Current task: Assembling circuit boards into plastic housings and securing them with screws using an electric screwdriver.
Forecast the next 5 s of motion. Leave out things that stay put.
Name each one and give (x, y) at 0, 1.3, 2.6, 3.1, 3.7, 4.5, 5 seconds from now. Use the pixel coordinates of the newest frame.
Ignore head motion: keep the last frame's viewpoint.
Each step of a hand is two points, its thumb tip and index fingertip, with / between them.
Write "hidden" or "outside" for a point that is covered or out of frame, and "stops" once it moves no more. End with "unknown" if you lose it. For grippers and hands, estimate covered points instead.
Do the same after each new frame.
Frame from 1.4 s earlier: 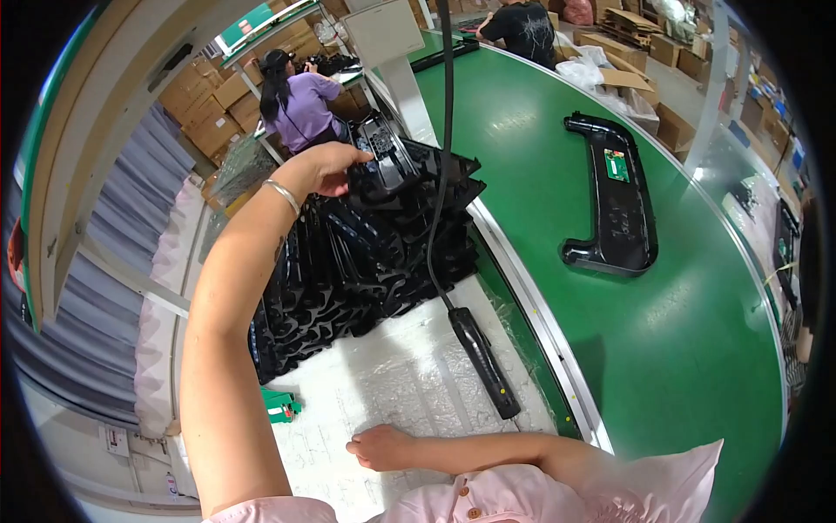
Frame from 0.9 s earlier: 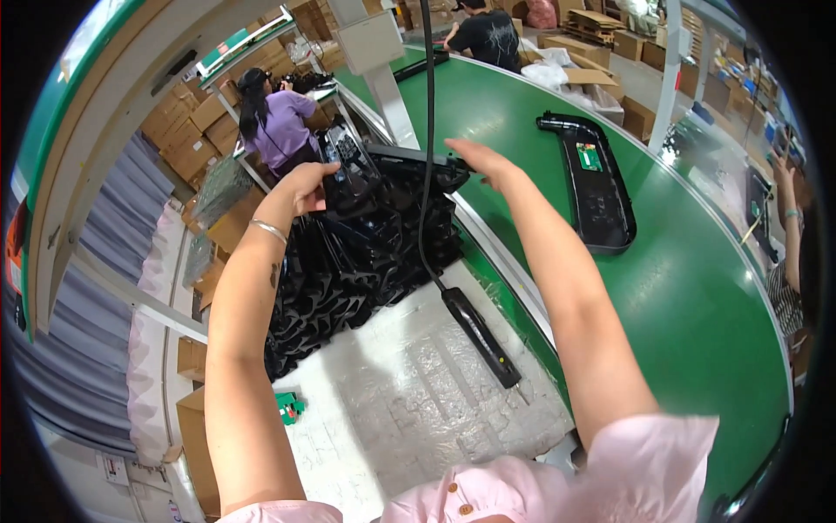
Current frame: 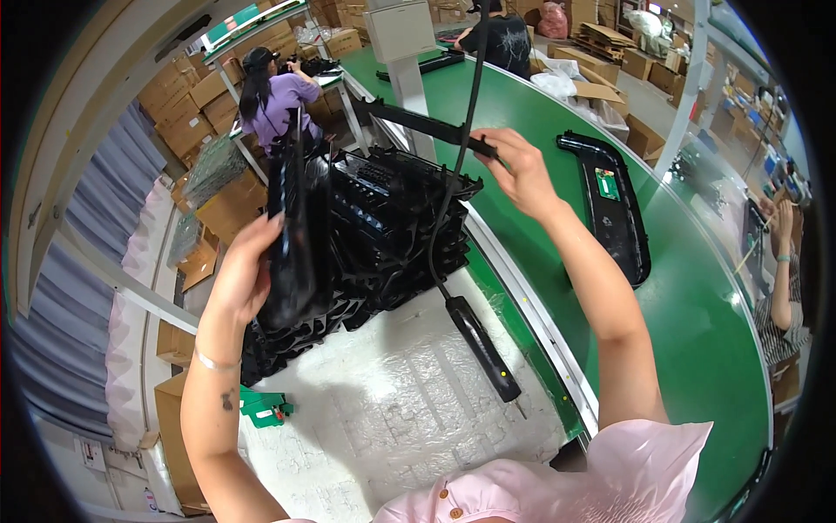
black plastic housing: (428, 127) (423, 487) stops
black plastic housing: (311, 235) (412, 453) stops
black plastic housing: (290, 225) (336, 357) (395, 417) stops
black plastic housing: hidden hidden (376, 200) (401, 175) (299, 269) (385, 387) (361, 389)
left hand: (278, 219)/(295, 215) (309, 377)/(308, 376) (335, 452)/(316, 427) (367, 424)/(358, 401) (281, 307)/(282, 274) (344, 386)/(337, 365) (335, 411)/(321, 389)
right hand: (487, 158)/(479, 143) (381, 357)/(376, 342) (443, 391)/(432, 364) (426, 179)/(424, 172) (356, 338)/(333, 320) (422, 362)/(417, 342) (368, 371)/(363, 352)

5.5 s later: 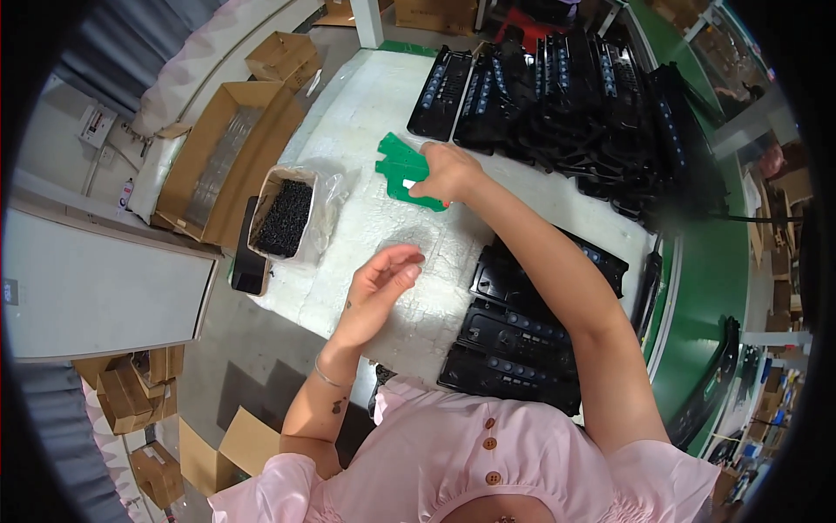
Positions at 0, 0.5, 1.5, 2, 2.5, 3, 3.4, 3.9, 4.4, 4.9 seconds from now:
green circuit board: (411, 179) (468, 216) (599, 252) (565, 247) (565, 249) (565, 250) (562, 250) (562, 248) (568, 247) (568, 247)
green circuit board: hidden hidden (472, 183) (470, 187) (471, 194) (474, 197) (477, 200) (482, 199) (520, 219) (535, 220)
left hand: (413, 269)/(417, 251) (437, 201)/(477, 181) (476, 174)/(500, 180) (457, 179)/(493, 172) (462, 183)/(493, 175) unknown
right hand: (418, 196)/(432, 175) (477, 238)/(493, 183) (612, 279)/(619, 252) (581, 276)/(587, 252) (592, 272)/(593, 260) (594, 276)/(595, 261) (591, 273)/(592, 260) (591, 273)/(593, 257) (531, 263)/(551, 235) (555, 258)/(563, 227)

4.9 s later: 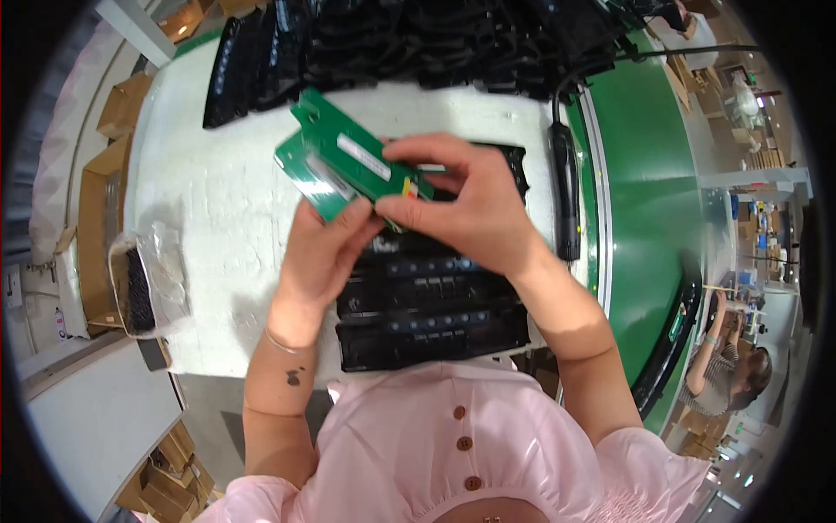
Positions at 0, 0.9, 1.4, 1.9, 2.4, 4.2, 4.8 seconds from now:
green circuit board: (363, 157) (424, 223) (422, 224) (431, 225) stops
green circuit board: (317, 179) (317, 156) (319, 160) (383, 198) (444, 283) stops
green circuit board: hidden (287, 166) (290, 166) (344, 193) (323, 176) (442, 335) (438, 333)
left hand: (351, 190)/(362, 163) (312, 166)/(309, 129) (312, 165)/(308, 129) (395, 220)/(372, 145) (305, 162)/(337, 137) (365, 342)/(354, 334) (408, 359)/(400, 339)
right hand: (395, 200)/(396, 152) (468, 245)/(464, 217) (478, 239)/(472, 218) (418, 248)/(423, 198) (481, 314)/(475, 281) (490, 353)/(482, 333) (482, 349)/(481, 333)

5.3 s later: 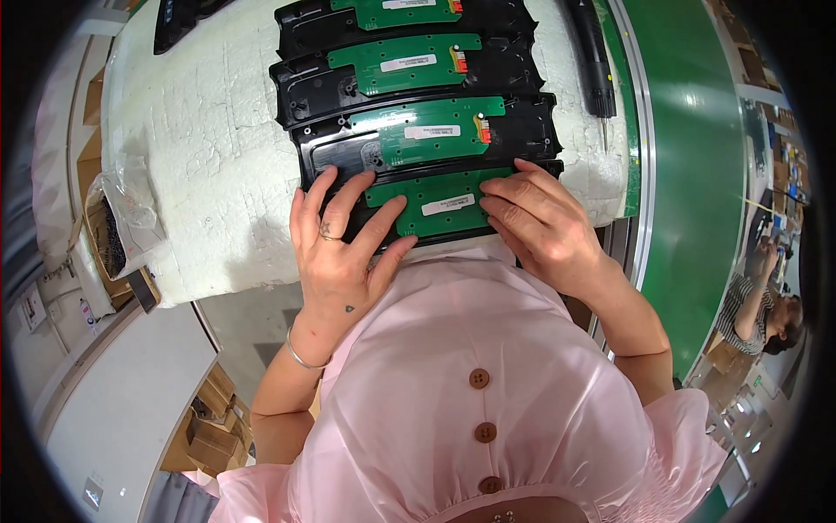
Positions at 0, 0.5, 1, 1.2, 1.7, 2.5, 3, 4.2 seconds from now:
black electric screwdriver: (589, 52) (589, 52) (589, 52) (589, 52) (589, 52) (642, 64) (676, 46) hidden
handful of small black screws: hidden hidden hidden hidden hidden (102, 224) (315, 67) hidden
left hand: (404, 241)/(396, 208) (405, 240)/(401, 209) (390, 235)/(382, 202) (226, 205)/(209, 188) (120, 185)/(120, 184) (89, 218)/(84, 205) (300, 26)/(329, 21) (400, 7)/(421, 6)
right hand: (505, 223)/(496, 203) (502, 229)/(494, 209) (495, 219)/(485, 197) (550, 166)/(545, 138) (589, 83)/(583, 58) (626, 47)/(631, 20) (643, 20)/(663, 2) unknown

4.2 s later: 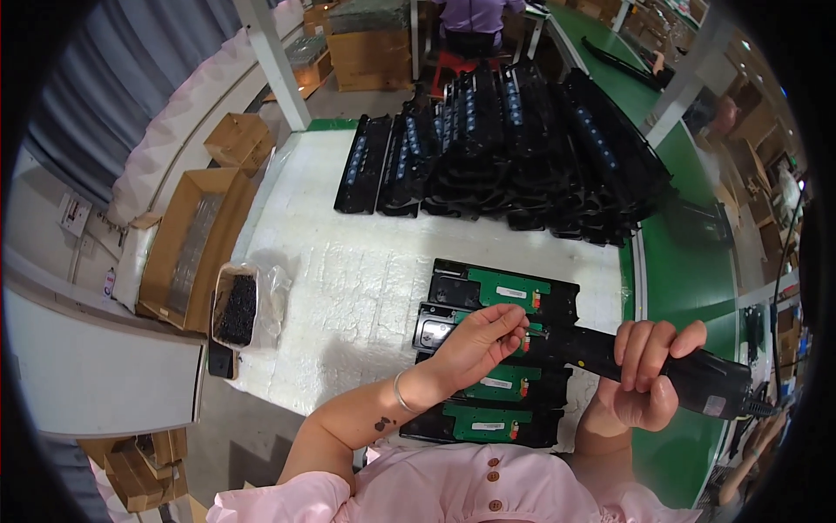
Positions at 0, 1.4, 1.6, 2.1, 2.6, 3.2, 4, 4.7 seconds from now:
black electric screwdriver: (647, 367) (600, 247) (595, 241) (596, 316) (588, 248) (561, 232) (593, 321) (595, 309)
left hand: (512, 310)/(522, 313) (530, 344)/(538, 348) (524, 335)/(534, 334) (503, 313)/(513, 316) (514, 321)/(538, 327) (521, 328)/(535, 332) (509, 322)/(522, 319) (510, 319)/(533, 324)
right hand: (664, 380)/(681, 343) (574, 242)/(577, 225) (567, 239)/(570, 230) (638, 338)/(654, 300) (561, 247)/(562, 220) (522, 228)/(532, 214) (637, 353)/(656, 315) (635, 328)/(653, 298)

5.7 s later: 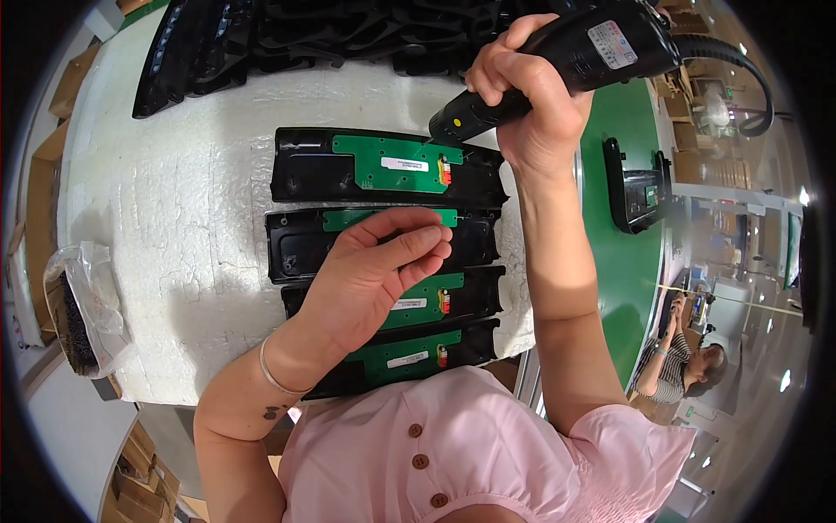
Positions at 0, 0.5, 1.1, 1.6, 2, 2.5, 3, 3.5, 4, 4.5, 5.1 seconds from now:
black electric screwdriver: (555, 72) (629, 276) (564, 150) (559, 145) (625, 286) (595, 180) (582, 160) (637, 269) (628, 279) (602, 129) (637, 181)
handful of small black screws: (406, 263) (399, 263) (429, 277) (416, 272) (406, 267) (422, 273) (415, 270) (407, 266) (420, 271) (421, 277) hidden
left hand: (423, 229)/(437, 217) (401, 216)/(418, 214) (438, 238)/(465, 236) (425, 228)/(440, 229) (407, 223)/(422, 220) (423, 226)/(457, 228) (443, 245)/(453, 248) (411, 224)/(426, 222) (410, 221)/(448, 232) (429, 238)/(452, 240) (401, 220)/(415, 213)
right hand: (509, 57)/(513, 42) (681, 336)/(722, 292) (526, 144)/(530, 89) (505, 144)/(519, 100) (679, 343)/(719, 299) (579, 164)/(596, 121) (551, 151)/(556, 111) (674, 296)/(714, 258) (665, 311)/(702, 261) (578, 106)/(585, 88) (628, 163)/(654, 119)

